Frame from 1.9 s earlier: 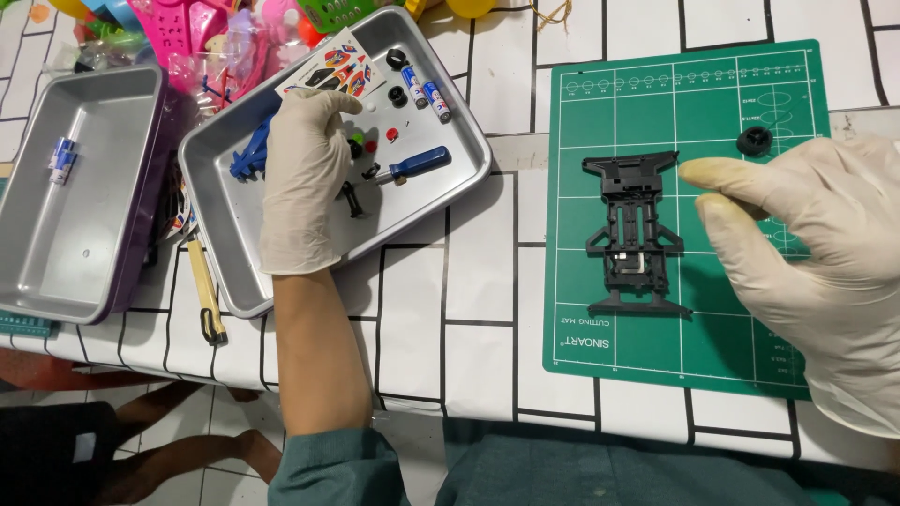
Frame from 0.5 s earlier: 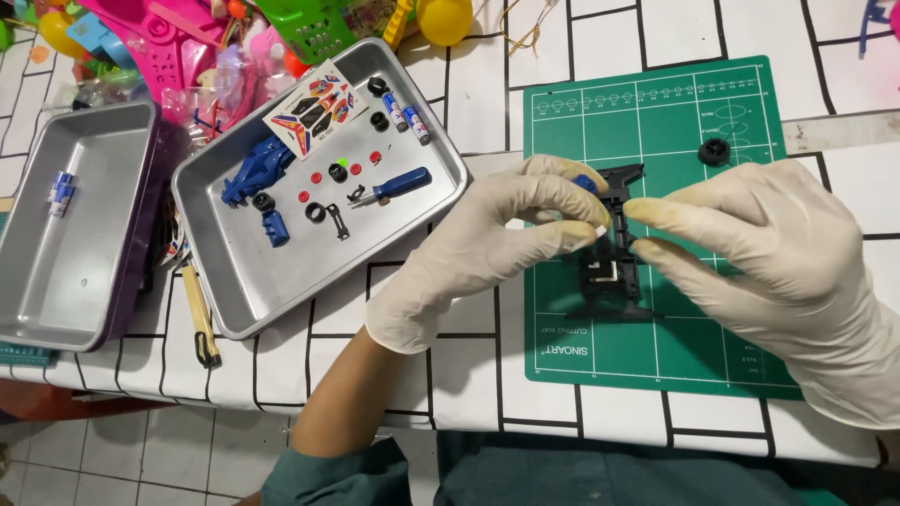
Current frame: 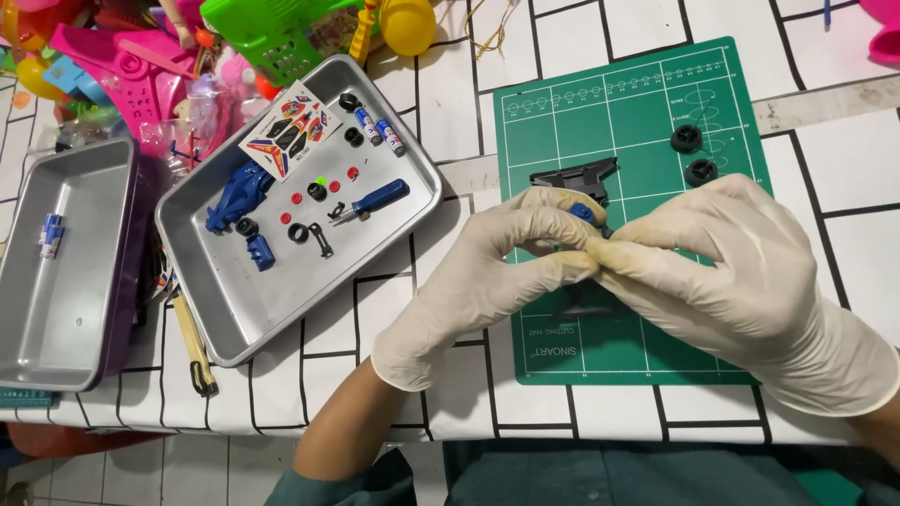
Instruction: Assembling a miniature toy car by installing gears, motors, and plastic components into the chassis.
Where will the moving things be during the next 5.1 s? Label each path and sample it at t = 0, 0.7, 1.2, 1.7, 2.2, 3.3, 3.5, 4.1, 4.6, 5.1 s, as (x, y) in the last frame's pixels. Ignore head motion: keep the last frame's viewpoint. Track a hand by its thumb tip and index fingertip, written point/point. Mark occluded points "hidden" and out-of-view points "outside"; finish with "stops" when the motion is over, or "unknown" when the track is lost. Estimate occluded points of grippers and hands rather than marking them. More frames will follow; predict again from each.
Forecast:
small silver motor with blue cap: (581, 215) (525, 200) (535, 213) (550, 230) (558, 249) (566, 249) (571, 256) (572, 277) stops
tiny white pinion gear: (590, 240) (623, 247) (624, 247) (612, 256) (596, 268) (602, 269) (604, 282) (602, 303) stops
left hand: (589, 272)/(599, 254) (515, 230)/(495, 222) (530, 245)/(545, 189) (546, 252)/(549, 212) (570, 283)/(565, 233) (575, 281)/(570, 240) (581, 288)/(576, 246) (579, 314)/(584, 269) stops
right hand: (590, 252)/(593, 241) (622, 224)/(623, 222) (626, 226)/(624, 221) (613, 235)/(614, 231) (598, 259)/(612, 240) (595, 284)/(607, 253) (596, 301)/(607, 262) (601, 322)/(602, 287) (600, 322)/(608, 288) (602, 318)/(616, 284)

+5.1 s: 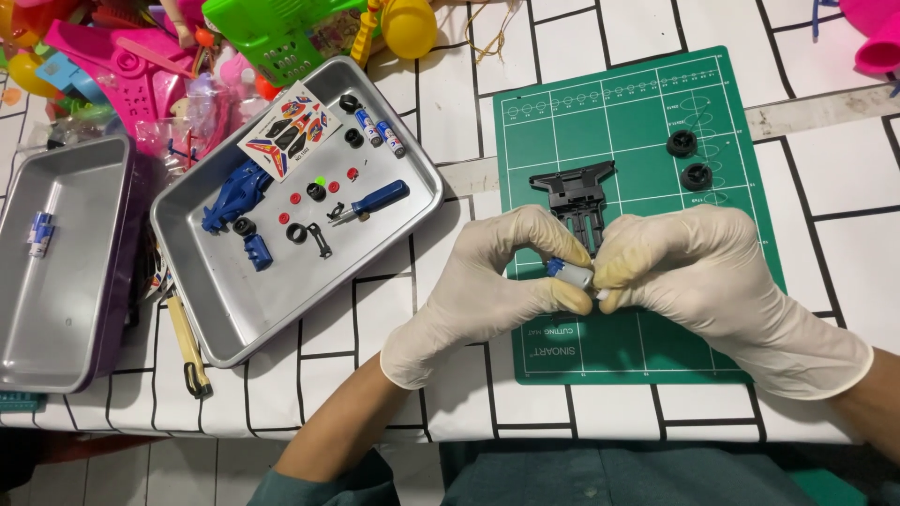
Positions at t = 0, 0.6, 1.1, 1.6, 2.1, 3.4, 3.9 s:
tiny white pinion gear: (602, 294) (599, 291) (597, 295) (595, 298) (595, 297) (577, 285) (595, 282)
left hand: (584, 309)/(577, 264) (583, 311)/(573, 267) (587, 317)/(581, 274) (583, 320)/(576, 272) (582, 320)/(572, 272) (559, 273)/(579, 250) (571, 298)/(561, 248)
right hand: (601, 315)/(614, 282) (597, 305)/(602, 282) (596, 293)/(600, 299) (592, 317)/(611, 297) (593, 315)/(608, 291) (585, 322)/(591, 276) (588, 309)/(602, 265)

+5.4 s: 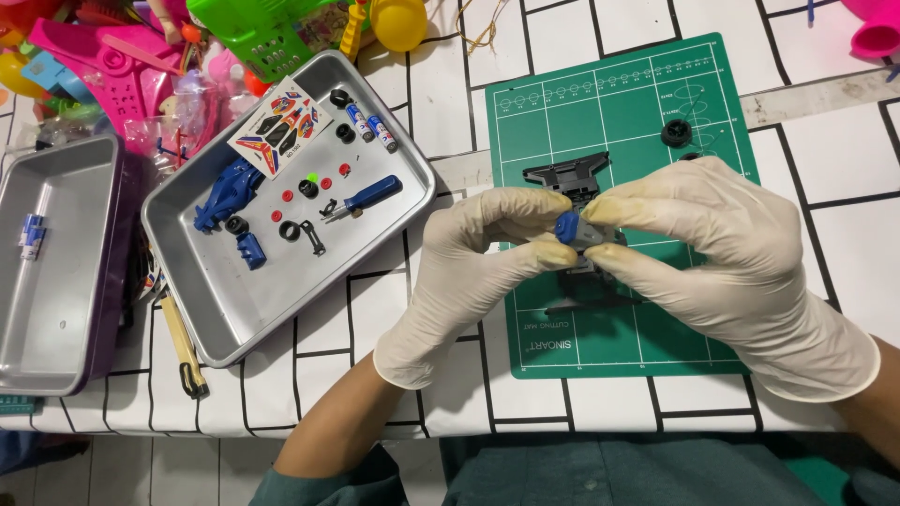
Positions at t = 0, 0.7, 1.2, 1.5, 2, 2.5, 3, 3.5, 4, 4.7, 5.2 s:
small silver motor with blue cap: (579, 231) (586, 226) (586, 231) (587, 234) (586, 236) (586, 236) (585, 236) (582, 229) (585, 226) (580, 248) (580, 268)
left hand: (568, 262)/(563, 211) (570, 256)/(562, 210) (568, 253)/(563, 217) (564, 255)/(560, 219) (564, 256)/(556, 220) (563, 256)/(555, 221) (563, 254)/(555, 224) (565, 252)/(558, 215) (574, 253)/(566, 210) (548, 215)/(539, 214) (570, 265)/(566, 245)
right hand: (576, 240)/(596, 209) (587, 228)/(595, 204) (587, 235)/(607, 213) (587, 233)/(608, 212) (588, 238)/(609, 214) (588, 240)/(612, 214) (582, 241)/(605, 219) (588, 228)/(597, 209) (585, 226)/(597, 207) (591, 260)/(587, 241) (588, 273)/(574, 252)

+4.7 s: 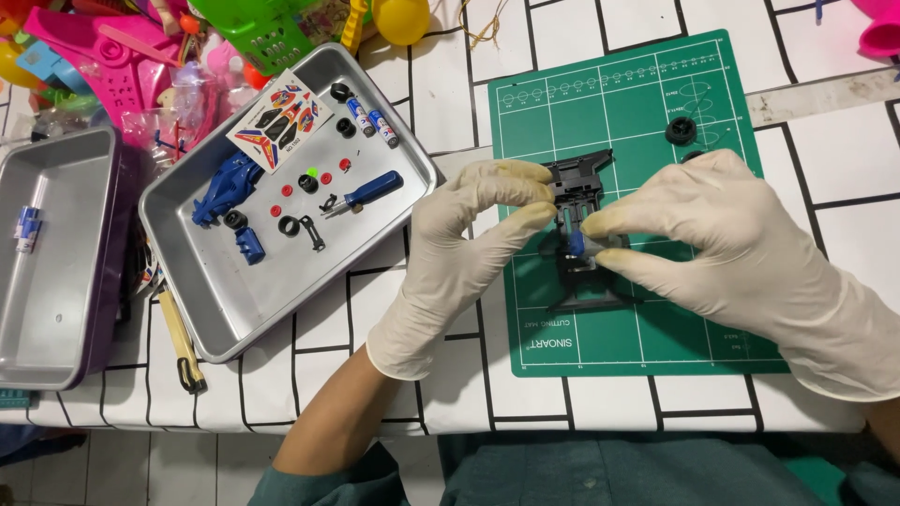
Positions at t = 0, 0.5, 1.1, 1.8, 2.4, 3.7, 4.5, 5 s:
small silver motor with blue cap: (585, 245) (583, 264) stops
left hand: (554, 210)/(545, 209) (574, 261)/(571, 241) (575, 267)/(572, 249) (577, 263)/(576, 250) (578, 261)/(577, 248) (581, 257)/(575, 250) (583, 256)/(566, 236) (589, 260)/(569, 242)
right hand: (596, 256)/(592, 237) (591, 270)/(578, 249) (588, 266)/(577, 250) (590, 270)/(579, 250) (588, 267)/(579, 253) (588, 266)/(582, 261) (606, 253)/(592, 241) (590, 255)/(583, 248)

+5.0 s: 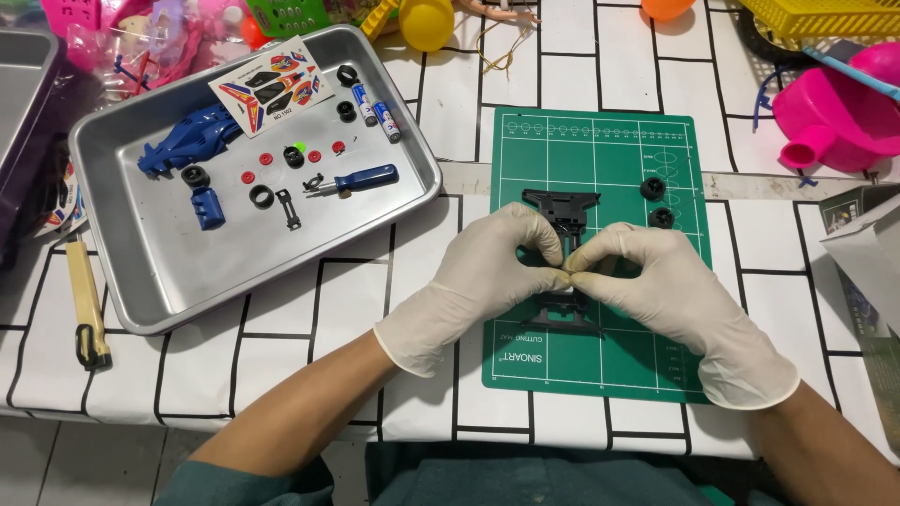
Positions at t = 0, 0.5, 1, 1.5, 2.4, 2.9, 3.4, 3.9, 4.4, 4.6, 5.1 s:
left hand: (569, 285)/(554, 266) (572, 285)/(557, 268) (560, 281)/(555, 258) (551, 281)/(555, 265) (552, 246)/(556, 258) (551, 259)/(555, 260) (557, 274)/(562, 252) (563, 254)/(558, 239) (563, 225)/(555, 228) (572, 231)/(568, 229) (575, 266)/(580, 219)
right hand: (572, 281)/(566, 274) (570, 280)/(573, 276) (571, 280)/(569, 272) (577, 285)/(568, 273) (577, 269)/(568, 266) (587, 265)/(566, 263) (590, 266)/(561, 258) (592, 268)/(558, 238) (586, 283)/(554, 235) (586, 290)/(549, 254) (593, 296)/(557, 245)

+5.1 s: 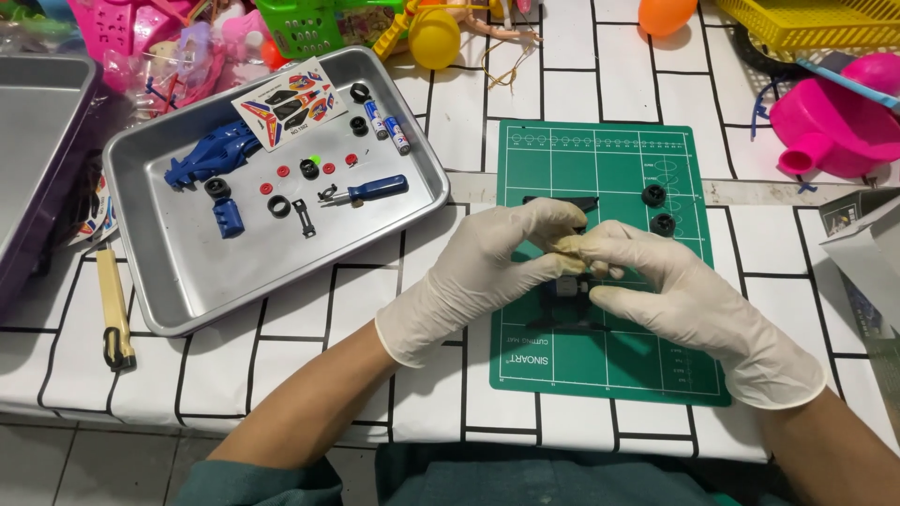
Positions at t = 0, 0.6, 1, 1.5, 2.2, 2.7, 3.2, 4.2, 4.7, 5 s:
small lime green gear: (314, 157) hidden hidden hidden (425, 159) (556, 273) hidden hidden (583, 297) (582, 299)
black toy wheel with metal axle: (662, 225) (662, 225) (662, 225) (659, 222) (636, 269) (647, 286) (643, 290) stops
left hand: (574, 267)/(578, 222) (318, 124)/(316, 118) (314, 145)/(318, 149) (298, 165)/(317, 160) (421, 163)/(430, 138) (553, 276)/(562, 268) (560, 280)/(573, 281) (571, 292)/(578, 290) (567, 330)/(576, 287) (571, 317)/(566, 293)
right hand: (593, 297)/(557, 248) (753, 162)/(742, 146) (687, 217)/(685, 191) (659, 222)/(660, 206) (638, 283)/(624, 261) (645, 299)/(626, 293) (643, 298)/(622, 293) (641, 307)/(620, 300) (637, 306)/(619, 301) (631, 309)/(614, 302)

